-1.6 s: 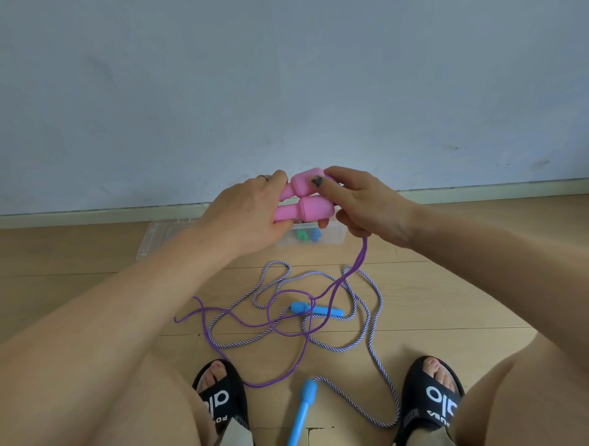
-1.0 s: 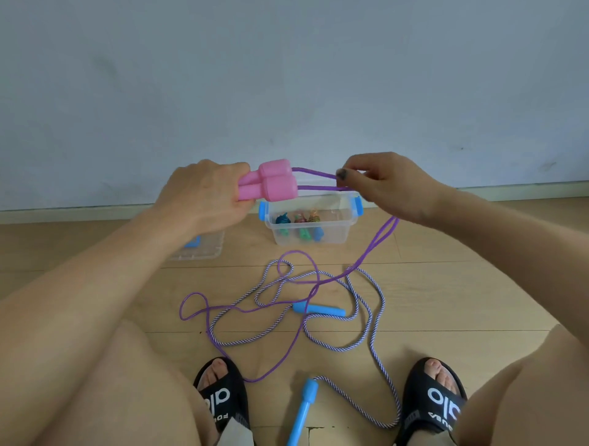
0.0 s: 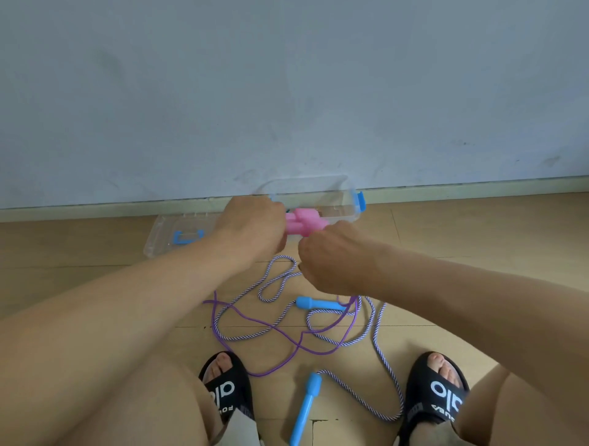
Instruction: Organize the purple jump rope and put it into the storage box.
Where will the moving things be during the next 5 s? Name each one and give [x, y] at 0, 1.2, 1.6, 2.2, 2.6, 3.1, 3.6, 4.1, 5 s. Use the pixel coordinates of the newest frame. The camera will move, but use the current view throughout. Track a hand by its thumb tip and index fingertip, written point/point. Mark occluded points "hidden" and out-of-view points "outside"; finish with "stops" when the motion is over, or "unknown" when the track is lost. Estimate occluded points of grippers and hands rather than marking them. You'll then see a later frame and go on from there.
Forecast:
purple jump rope with pink handles: [302, 223] [340, 246] [342, 239] [308, 225] [319, 250] [354, 276] [336, 233] [298, 224] [344, 279]
left hand: [278, 224]/[275, 220] [299, 252]/[295, 231] [307, 241]/[304, 223] [277, 220]/[277, 212] [281, 244]/[284, 240] [317, 276]/[315, 259] [319, 232]/[300, 216] [275, 224]/[271, 216] [352, 299]/[315, 275]
right hand: [306, 253]/[321, 261] [306, 199]/[336, 214] [311, 230]/[318, 235] [315, 255]/[336, 269] [305, 218]/[344, 226] [296, 176]/[341, 190] [310, 249]/[315, 253] [302, 256]/[322, 286] [323, 206]/[368, 217]

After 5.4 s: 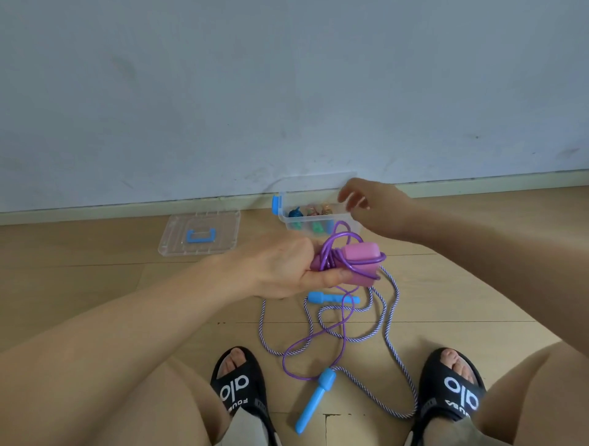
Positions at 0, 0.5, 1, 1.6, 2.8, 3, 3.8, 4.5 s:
purple jump rope with pink handles: [337, 260] [330, 252] [305, 244] [351, 327] [332, 221] [305, 191] [282, 197] [307, 212]
left hand: [353, 274]/[341, 287] [343, 264]/[328, 282] [320, 263]/[270, 245] [359, 348]/[317, 315] [318, 270]/[315, 226] [302, 234]/[291, 200] [282, 225]/[276, 237] [280, 227]/[286, 232]
right hand: [356, 209]/[343, 206] [336, 233]/[331, 238] [352, 230]/[361, 235] [355, 190]/[352, 165] [339, 242]/[350, 234] [315, 230]/[317, 241] [319, 228]/[320, 241] [301, 217]/[319, 245]

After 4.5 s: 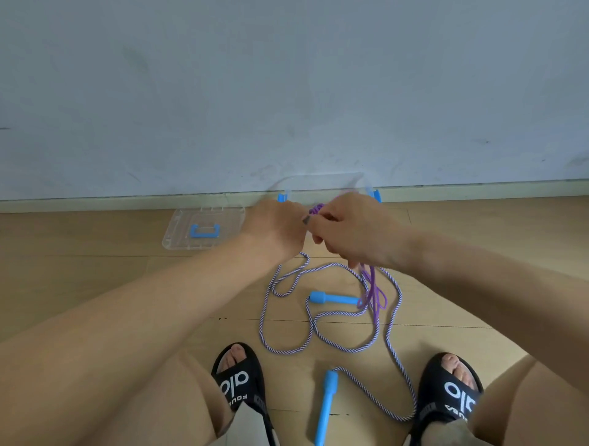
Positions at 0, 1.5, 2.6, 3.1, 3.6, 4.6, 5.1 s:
purple jump rope with pink handles: [316, 211] [295, 190] [324, 201] [315, 243] [347, 236] [335, 260] [298, 189]
left hand: [287, 225]/[293, 230] [280, 209]/[273, 212] [323, 216]/[301, 218] [286, 242]/[283, 244] [335, 246]/[320, 241] [303, 255]/[303, 251] [296, 217]/[282, 224]
right hand: [310, 215]/[327, 244] [320, 237]/[339, 258] [339, 215]/[348, 230] [315, 214]/[363, 225] [349, 245]/[370, 243] [322, 200]/[370, 195] [334, 215]/[340, 243]

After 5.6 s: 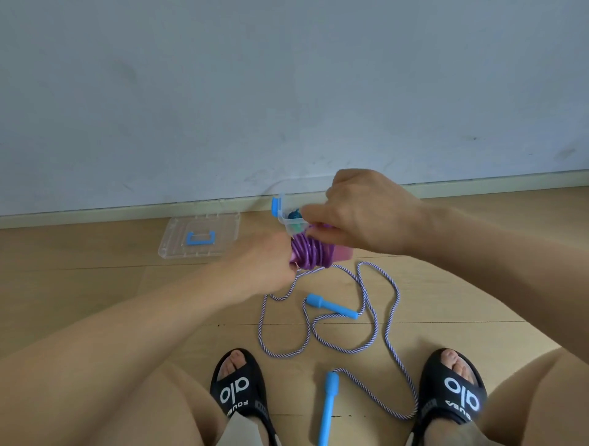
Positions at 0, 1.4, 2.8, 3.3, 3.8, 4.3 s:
purple jump rope with pink handles: [313, 251] [322, 275] [306, 241] [303, 244] [300, 227] [301, 224]
left hand: [289, 260]/[283, 262] [347, 288]/[339, 275] [307, 209]/[289, 238] [304, 213]/[280, 237] [297, 194]/[279, 222] [297, 195]/[275, 219]
right hand: [312, 220]/[332, 217] [296, 238]/[329, 278] [337, 195]/[349, 211] [352, 221]/[349, 219] [349, 213]/[333, 208] [318, 225]/[330, 217]

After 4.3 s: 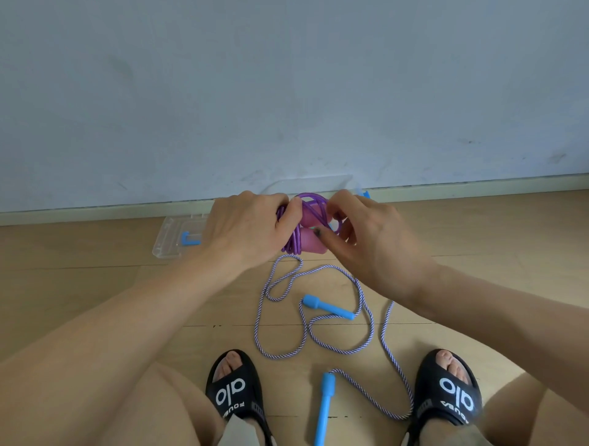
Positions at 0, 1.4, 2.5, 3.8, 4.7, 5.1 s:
purple jump rope with pink handles: [302, 225] [312, 212] [320, 201] [332, 196] [327, 191] [325, 185]
left hand: [298, 196]/[275, 219] [303, 187]/[278, 211] [311, 179]/[287, 202] [319, 176]/[298, 197] [315, 173]/[296, 195] [307, 164]/[299, 192]
right hand: [320, 226]/[331, 219] [335, 204]/[333, 204] [343, 197]/[339, 198] [357, 185]/[349, 192] [351, 175]/[349, 188] [349, 168]/[347, 179]

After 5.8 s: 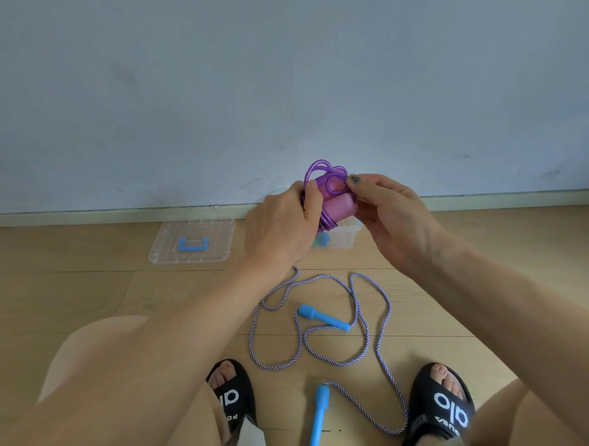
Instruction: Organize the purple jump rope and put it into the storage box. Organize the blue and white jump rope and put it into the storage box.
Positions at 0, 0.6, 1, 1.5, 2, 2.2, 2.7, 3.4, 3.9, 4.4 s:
purple jump rope with pink handles: [329, 199] [323, 204] [319, 211] [323, 215] [340, 210] [342, 203] [345, 197] [336, 222] stops
left hand: [310, 179]/[304, 206] [319, 183]/[297, 208] [308, 193]/[303, 205] [313, 178]/[321, 231] [320, 186]/[333, 224] [299, 180]/[307, 205] [323, 215]/[314, 202] [332, 226]/[319, 233] [322, 240]/[317, 237] [308, 321]/[311, 308]
right hand: [349, 182]/[346, 185] [337, 196]/[347, 197] [327, 206]/[329, 224] [339, 182]/[346, 197] [326, 205]/[327, 208] [329, 199]/[338, 200] [334, 196]/[341, 195] [334, 221]/[335, 225] [345, 209]/[349, 204] [335, 326]/[333, 318]

